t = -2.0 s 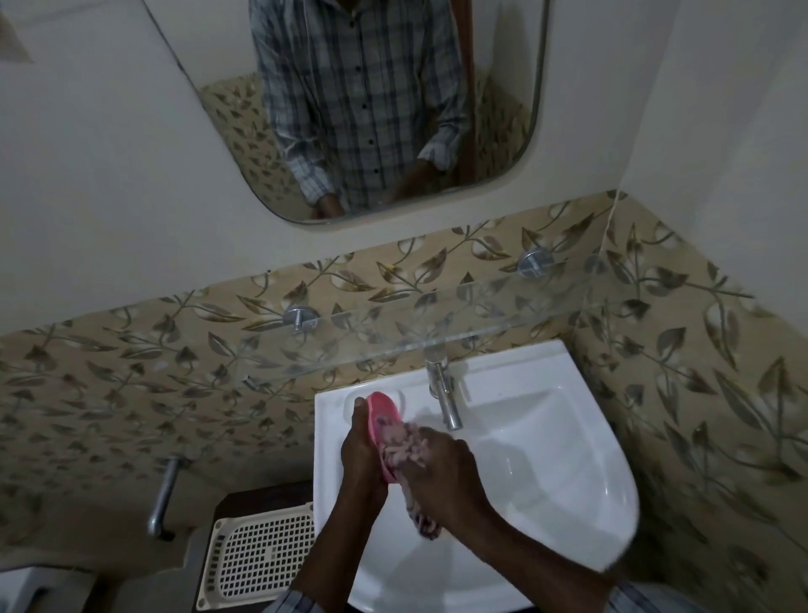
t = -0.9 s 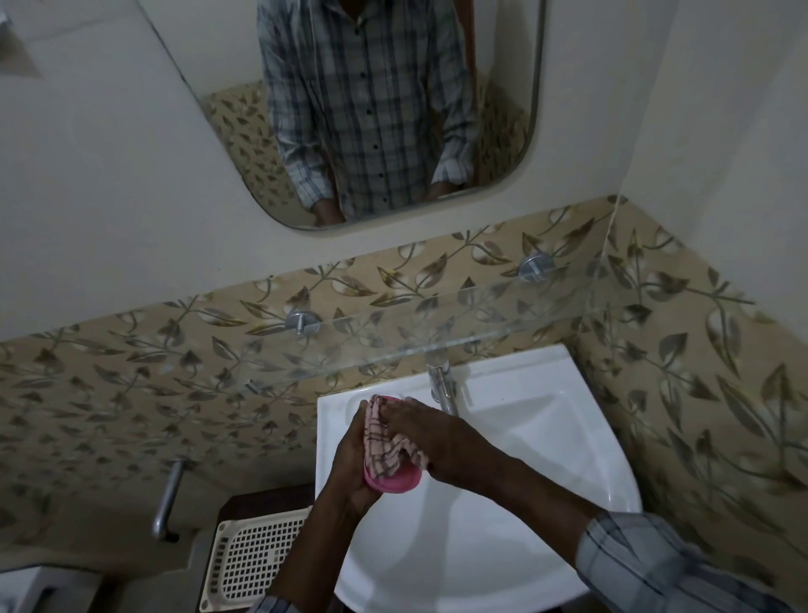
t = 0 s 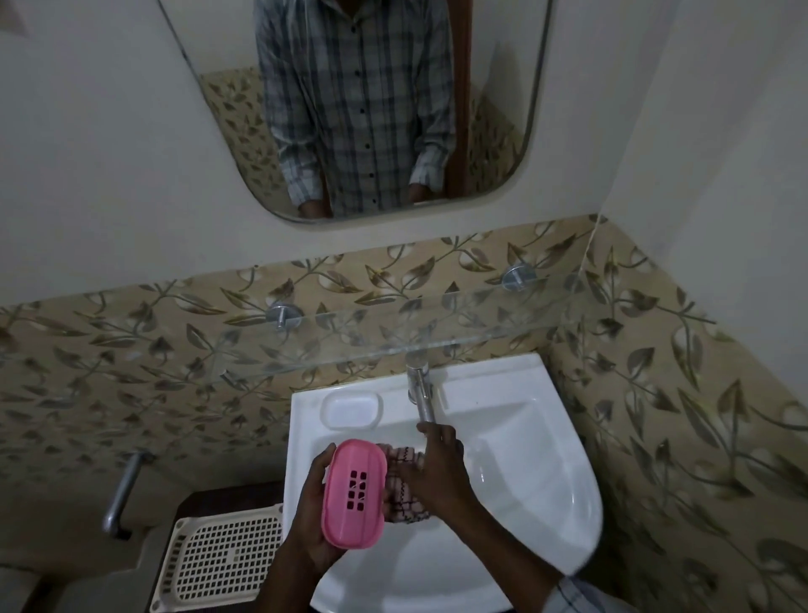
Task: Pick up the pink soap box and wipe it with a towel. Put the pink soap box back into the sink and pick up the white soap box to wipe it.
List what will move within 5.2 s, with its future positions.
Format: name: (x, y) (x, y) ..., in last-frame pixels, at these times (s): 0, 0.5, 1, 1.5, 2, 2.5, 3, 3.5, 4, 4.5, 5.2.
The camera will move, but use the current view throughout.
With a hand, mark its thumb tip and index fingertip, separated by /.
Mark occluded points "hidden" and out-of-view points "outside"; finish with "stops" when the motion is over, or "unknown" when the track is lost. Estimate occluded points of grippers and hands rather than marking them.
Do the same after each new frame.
pink slotted soap box half: (355, 493) (385, 496) (469, 375) (478, 382) stops
pink checked towel: (405, 485) (421, 484) (383, 461) (377, 468) (376, 457) (392, 484) (399, 489) (422, 478) (451, 511) (447, 481) (459, 471)
left hand: (339, 450)/(386, 463) (372, 449)/(410, 463) (368, 466)/(372, 442) (370, 472)/(370, 472) (368, 449)/(367, 434) (376, 453)/(381, 456) (370, 445)/(380, 476) (329, 405)/(308, 407) (344, 431)/(335, 434) (341, 415)/(338, 417) (339, 423)/(346, 406)
right hand: (399, 465)/(413, 440) (403, 459)/(400, 457) (493, 390)/(488, 388) (501, 391)/(500, 393) (490, 393)/(485, 402) (402, 493)/(395, 472) (394, 481)/(392, 476) (429, 490)/(422, 468) (456, 519)/(449, 500) (451, 487)/(445, 470) (465, 479)/(459, 460)

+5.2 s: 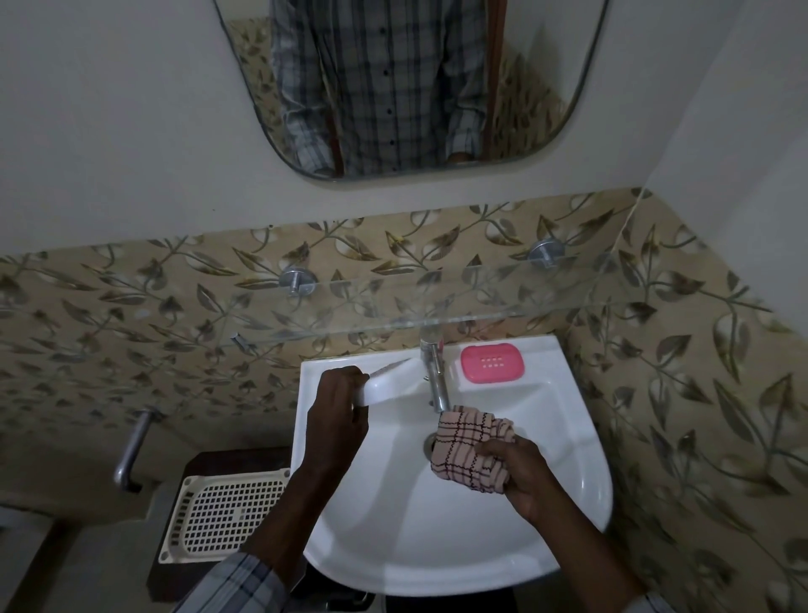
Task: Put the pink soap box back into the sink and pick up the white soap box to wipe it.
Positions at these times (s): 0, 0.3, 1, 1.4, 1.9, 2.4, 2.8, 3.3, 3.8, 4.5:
white soap box half with decorated label: (391, 380) (377, 407) (378, 412) (386, 428) (379, 435) (387, 406) (400, 400) (393, 409) (373, 423) (382, 454)
pink checked towel: (471, 449) (468, 450) (400, 421) (422, 383) (398, 441) (417, 422) (430, 396) (406, 435) (428, 409) (396, 452)
left hand: (351, 393)/(360, 377) (349, 409)/(349, 408) (374, 398)/(393, 401) (361, 391)/(390, 403) (372, 391)/(409, 415) (384, 387)/(386, 359) (409, 417)/(382, 356) (385, 372)/(420, 403) (348, 400)/(386, 398) (374, 407)/(408, 426)
right hand: (476, 457)/(471, 438) (474, 451)/(471, 430) (384, 442)/(387, 407) (419, 401)/(414, 380) (413, 455)/(389, 429) (408, 406)/(398, 400) (403, 410)/(412, 376) (410, 444)/(393, 398) (421, 406)/(420, 375) (412, 445)/(389, 431)

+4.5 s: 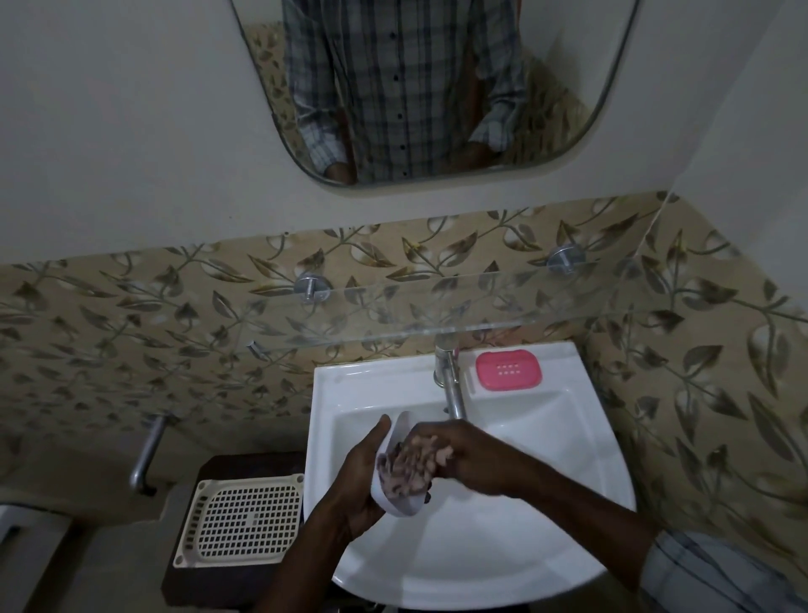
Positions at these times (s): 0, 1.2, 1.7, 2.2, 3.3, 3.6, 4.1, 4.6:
white soap box half with decorated label: (399, 465) (404, 481) (396, 452) (409, 440) (424, 421) (421, 410) (414, 390) (423, 442)
pink checked towel: (414, 464) (413, 488) (406, 459) (466, 384) (421, 383) (444, 374) (453, 382) (414, 378)
left hand: (390, 416)/(424, 436) (410, 434)/(443, 462) (393, 407)/(428, 430) (412, 416)/(416, 411) (408, 395)/(407, 395) (392, 384)/(408, 395) (412, 379)/(360, 395) (402, 394)/(431, 392)
right hand: (430, 456)/(406, 442) (431, 490)/(400, 472) (415, 458)/(397, 458) (455, 400)/(459, 364) (444, 397)/(426, 367) (436, 384)/(442, 377) (449, 402)/(455, 388) (409, 385)/(420, 349)

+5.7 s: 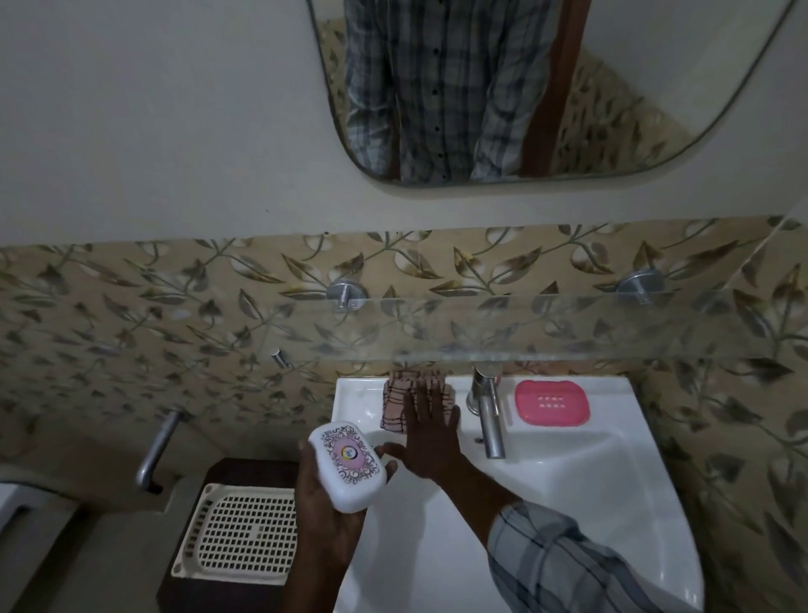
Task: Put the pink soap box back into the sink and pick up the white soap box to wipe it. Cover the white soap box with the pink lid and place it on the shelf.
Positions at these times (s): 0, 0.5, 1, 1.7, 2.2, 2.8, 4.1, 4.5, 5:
pink slotted soap box half: (552, 403) (552, 403) (552, 403) (560, 414) (495, 448) (476, 422) (509, 436) (514, 431) (522, 426)
white soap box half with decorated label: (347, 465) (411, 423) (437, 411) (444, 428) (471, 447) (443, 441) (485, 434) (496, 433) (486, 419)
left hand: (314, 439)/(357, 426) (388, 400)/(412, 401) (445, 399)/(442, 394) (460, 420)/(454, 406) (499, 432)/(495, 423) (468, 426)/(481, 403) (502, 418)/(497, 397) (494, 404)/(512, 399) (471, 391)/(485, 388)
right hand: (386, 444)/(410, 396) (420, 420)/(426, 406) (558, 414)/(559, 428) (565, 408)/(564, 412) (483, 432)/(475, 434) (476, 458)/(459, 435) (502, 424)/(493, 397) (508, 414)/(502, 389) (519, 409)/(515, 392)

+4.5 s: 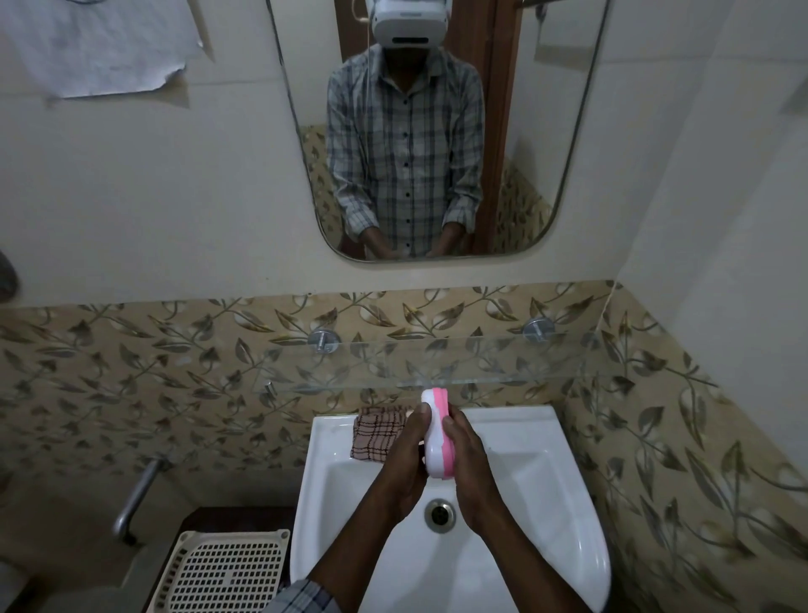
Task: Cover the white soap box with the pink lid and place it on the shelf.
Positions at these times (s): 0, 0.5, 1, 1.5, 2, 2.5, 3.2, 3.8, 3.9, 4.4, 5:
pink slotted soap box half: (446, 434) (451, 430) (450, 433) (453, 442) (446, 472) (435, 439) (435, 438) (421, 439) (420, 440) (418, 443) (430, 445)
white soap box half with decorated label: (432, 434) (426, 426) (425, 430) (434, 431) (442, 431) (448, 424) (449, 427) (459, 430) (458, 431) (457, 430) (444, 436)
left hand: (429, 410)/(445, 411) (413, 403)/(427, 405) (421, 407)/(434, 409) (452, 408)/(440, 406) (420, 415)/(442, 416) (436, 415)/(438, 397) (437, 418)/(440, 404) (407, 416)/(430, 414) (398, 416)/(427, 417) (420, 431)/(404, 418) (431, 422)/(437, 409)
right hand: (440, 419)/(436, 401) (448, 416)/(443, 402) (451, 417)/(437, 415) (449, 417)/(436, 414) (452, 433)/(451, 412) (435, 425)/(452, 400) (441, 424)/(451, 401) (461, 422)/(455, 403) (460, 424)/(455, 402) (448, 428)/(463, 397) (439, 430)/(457, 399)

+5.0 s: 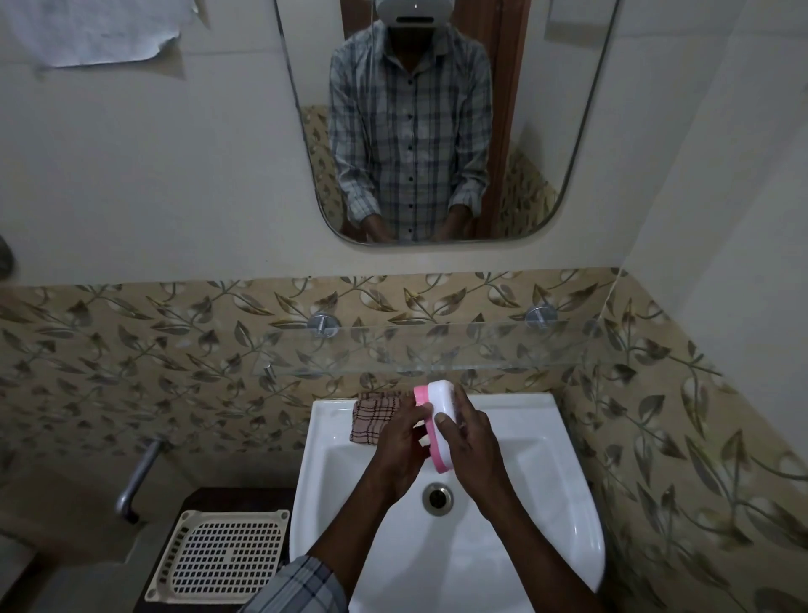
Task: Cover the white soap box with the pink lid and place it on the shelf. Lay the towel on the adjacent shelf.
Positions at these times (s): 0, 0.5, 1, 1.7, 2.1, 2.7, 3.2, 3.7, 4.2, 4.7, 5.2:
pink slotted soap box half: (429, 430) (423, 425) (433, 432) (431, 352) stops
white soap box half with decorated label: (443, 421) (434, 420) (435, 410) (431, 329) stops
pink checked towel: (375, 417) (375, 417) (375, 417) (375, 417) (375, 417) (375, 417) (373, 390) (370, 408) (382, 434) (371, 463) (251, 496)
left hand: (431, 407)/(437, 395) (428, 399)/(444, 397) (423, 412)/(409, 388) (423, 334)/(410, 334) (395, 321)/(391, 327) (356, 429)/(355, 440) (377, 420)/(376, 425) (389, 444)/(383, 418) (385, 465)/(382, 428) (311, 460)/(328, 454) (229, 497)/(234, 485)
right hand: (438, 415)/(457, 385) (434, 412)/(447, 388) (427, 433)/(458, 397) (437, 346)/(448, 326) (443, 342)/(474, 308) (392, 441)/(388, 415) (385, 435)/(376, 413) (377, 425)/(381, 413) (392, 429)/(388, 430) (401, 450)/(397, 435) (323, 486)/(320, 463)

